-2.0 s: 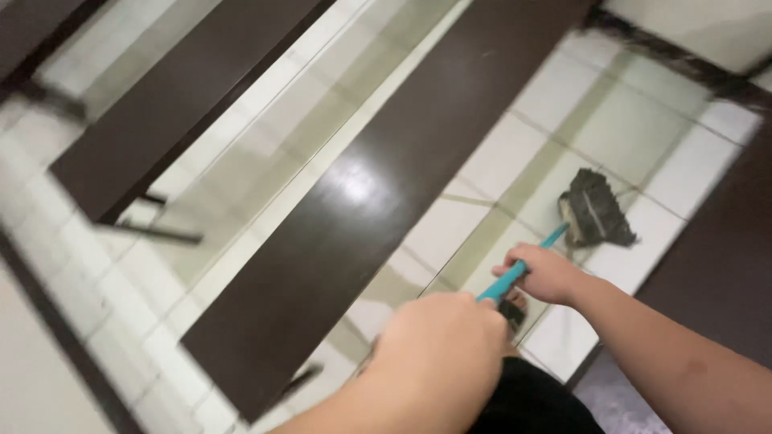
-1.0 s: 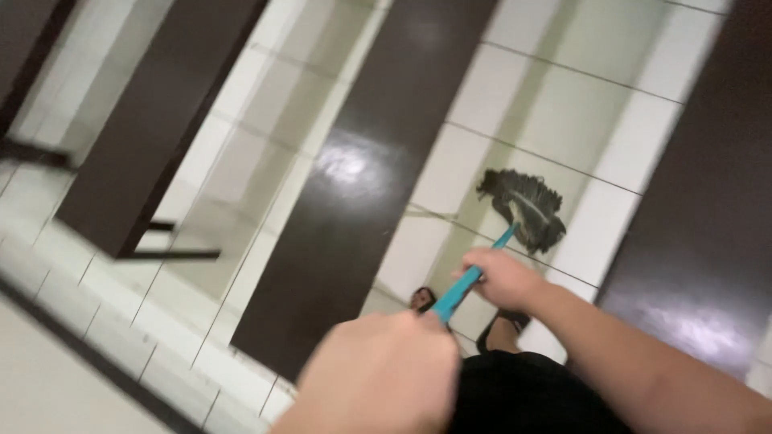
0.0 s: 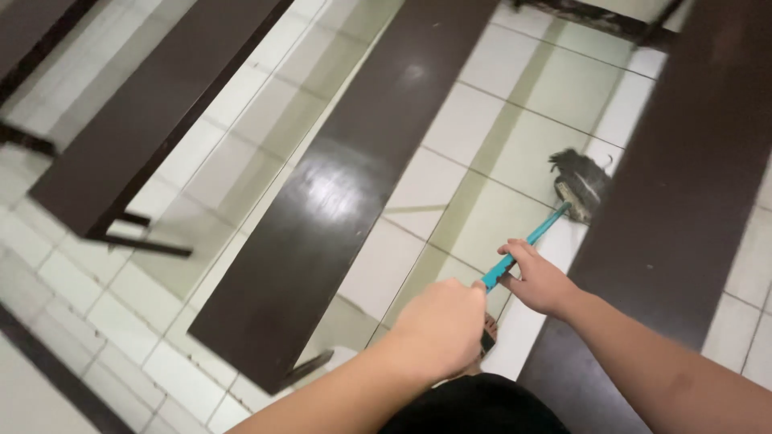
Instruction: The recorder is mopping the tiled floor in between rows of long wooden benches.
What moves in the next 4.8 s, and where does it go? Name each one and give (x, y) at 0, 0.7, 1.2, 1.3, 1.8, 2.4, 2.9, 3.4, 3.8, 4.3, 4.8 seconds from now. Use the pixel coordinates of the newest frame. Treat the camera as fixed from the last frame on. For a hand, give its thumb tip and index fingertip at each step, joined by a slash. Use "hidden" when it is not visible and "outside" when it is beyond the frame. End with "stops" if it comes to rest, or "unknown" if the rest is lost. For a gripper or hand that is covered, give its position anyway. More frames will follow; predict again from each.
teal-handled broom with dark bristles: (534, 236) (380, 433) (426, 370) (445, 352) (489, 325) (439, 405) (406, 426) (464, 371) (436, 387) (471, 430) (471, 418)
left hand: (465, 341)/(468, 306) outside outside (331, 425)/outside (403, 371)/(408, 394) outside outside (397, 430)/outside outside outside outside
right hand: (501, 281)/(501, 253) (358, 420)/(362, 417) (403, 372)/(394, 367) (426, 360)/(413, 352) (467, 323)/(477, 320) (408, 390)/(405, 382) (391, 411)/(392, 411) (456, 363)/(456, 355) (408, 376)/(412, 374) (427, 404)/(431, 404) (443, 392)/(453, 398)

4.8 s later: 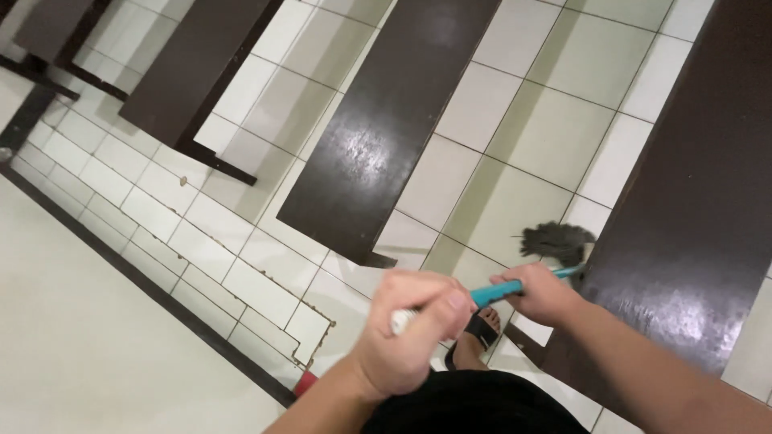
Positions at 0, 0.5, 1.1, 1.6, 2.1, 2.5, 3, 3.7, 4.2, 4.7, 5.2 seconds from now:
teal-handled broom with dark bristles: (531, 282) (478, 285) (470, 307) (487, 274) (539, 221) (429, 322) outside outside outside outside outside
left hand: (455, 292)/(453, 328) (398, 318)/(398, 360) (470, 353)/(446, 357) (468, 301)/(471, 340) (508, 260)/(505, 285) (324, 402)/outside outside outside outside outside outside
right hand: (494, 288)/(505, 294) (467, 306)/(472, 309) (421, 345)/(414, 336) (482, 288)/(480, 286) (523, 243)/(520, 223) (433, 323)/(436, 321) outside outside (288, 396)/(293, 387) outside outside

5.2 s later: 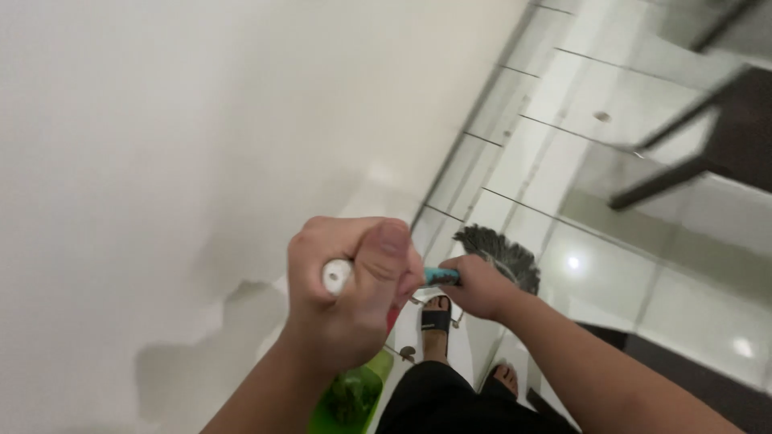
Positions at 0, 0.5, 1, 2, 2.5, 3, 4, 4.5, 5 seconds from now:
teal-handled broom with dark bristles: (456, 276) (588, 343) (625, 350) (707, 342) outside outside outside outside outside
left hand: (403, 213)/(400, 287) (629, 420)/(569, 429) (579, 347)/(559, 375) outside outside/(771, 389) outside outside outside unknown
right hand: (444, 289)/(447, 287) (565, 330)/(561, 344) (575, 349)/(585, 339) (619, 344)/(627, 333) (695, 376)/(721, 349) (653, 328)/(645, 316) outside outside unknown

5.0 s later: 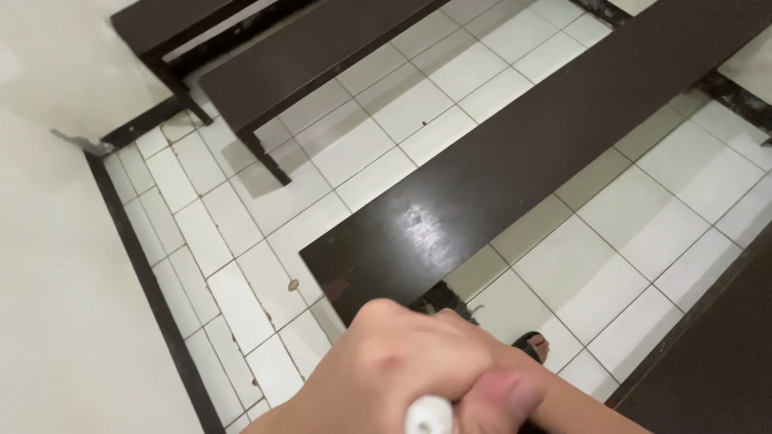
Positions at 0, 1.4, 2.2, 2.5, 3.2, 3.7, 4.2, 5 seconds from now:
teal-handled broom with dark bristles: (437, 332) (444, 393) (452, 394) (632, 345) (657, 314) outside outside (725, 316)
left hand: (528, 381)/(499, 413) outside outside outside (657, 381)/(646, 390) outside outside outside

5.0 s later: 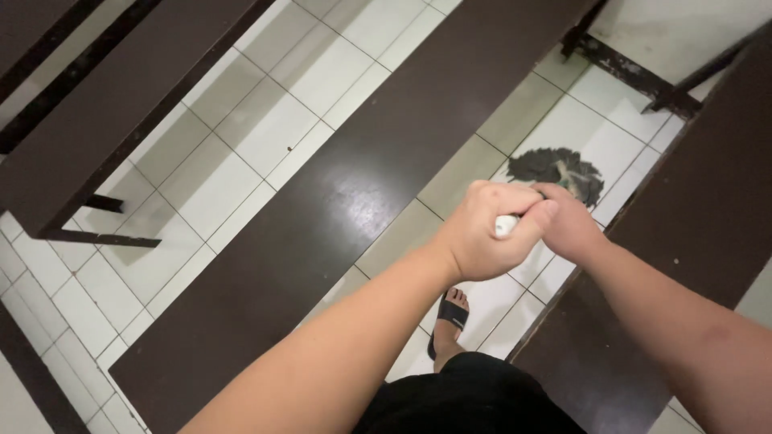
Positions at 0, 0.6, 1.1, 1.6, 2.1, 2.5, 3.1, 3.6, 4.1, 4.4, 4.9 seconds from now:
teal-handled broom with dark bristles: (540, 199) (385, 284) (141, 419) (293, 337) (522, 235) (487, 231) (324, 277) (323, 288) (463, 272) (542, 241) (529, 222)
left hand: (548, 216)/(531, 234) (258, 378)/(247, 402) outside (93, 426)/(109, 432) (477, 271)/(483, 272) (411, 269)/(420, 274) (195, 353)/(197, 348) (201, 357)/(194, 358) (403, 353)/(399, 350) (522, 284)/(515, 282) (490, 274)/(488, 277)
right hand: (529, 214)/(529, 195) (394, 293)/(406, 294) (207, 393)/(214, 394) (328, 328)/(343, 329) (511, 248)/(512, 231) (481, 246)/(482, 235) (349, 299)/(343, 297) (337, 301)/(349, 299) (452, 271)/(458, 268) (515, 251)/(518, 229) (497, 244)/(494, 222)

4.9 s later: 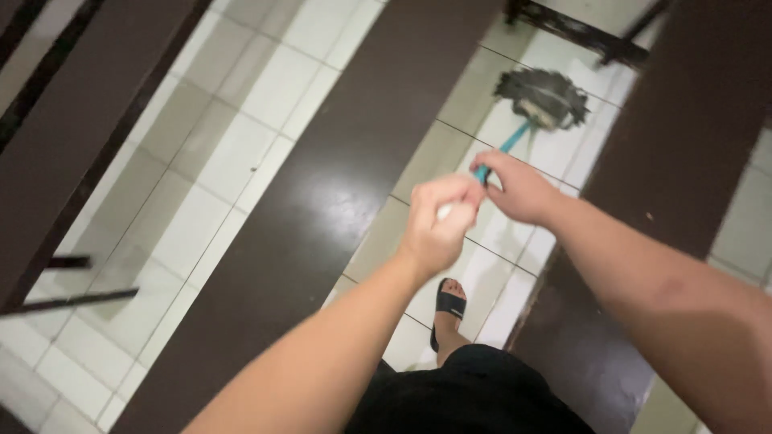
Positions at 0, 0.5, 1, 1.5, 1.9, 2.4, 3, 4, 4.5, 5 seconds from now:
teal-handled broom with dark bristles: (503, 149) (412, 259) (407, 291) (466, 225) (464, 194) (437, 194) (432, 313) (415, 200) (380, 234) (360, 324)
left hand: (470, 204)/(470, 209) (323, 328)/(330, 337) (332, 401)/(329, 392) (377, 252)/(377, 258) (348, 229)/(351, 240) (320, 232)/(329, 243) (398, 399)/(390, 404) (310, 225)/(312, 241) (242, 308)/(238, 321) outside
right hand: (484, 189)/(475, 167) (420, 275)/(421, 275) (400, 307)/(407, 305) (444, 250)/(437, 245) (459, 232)/(460, 216) (441, 227)/(441, 215) (410, 325)/(415, 323) (412, 226)/(426, 228) (387, 248)/(410, 254) (365, 336)/(365, 324)

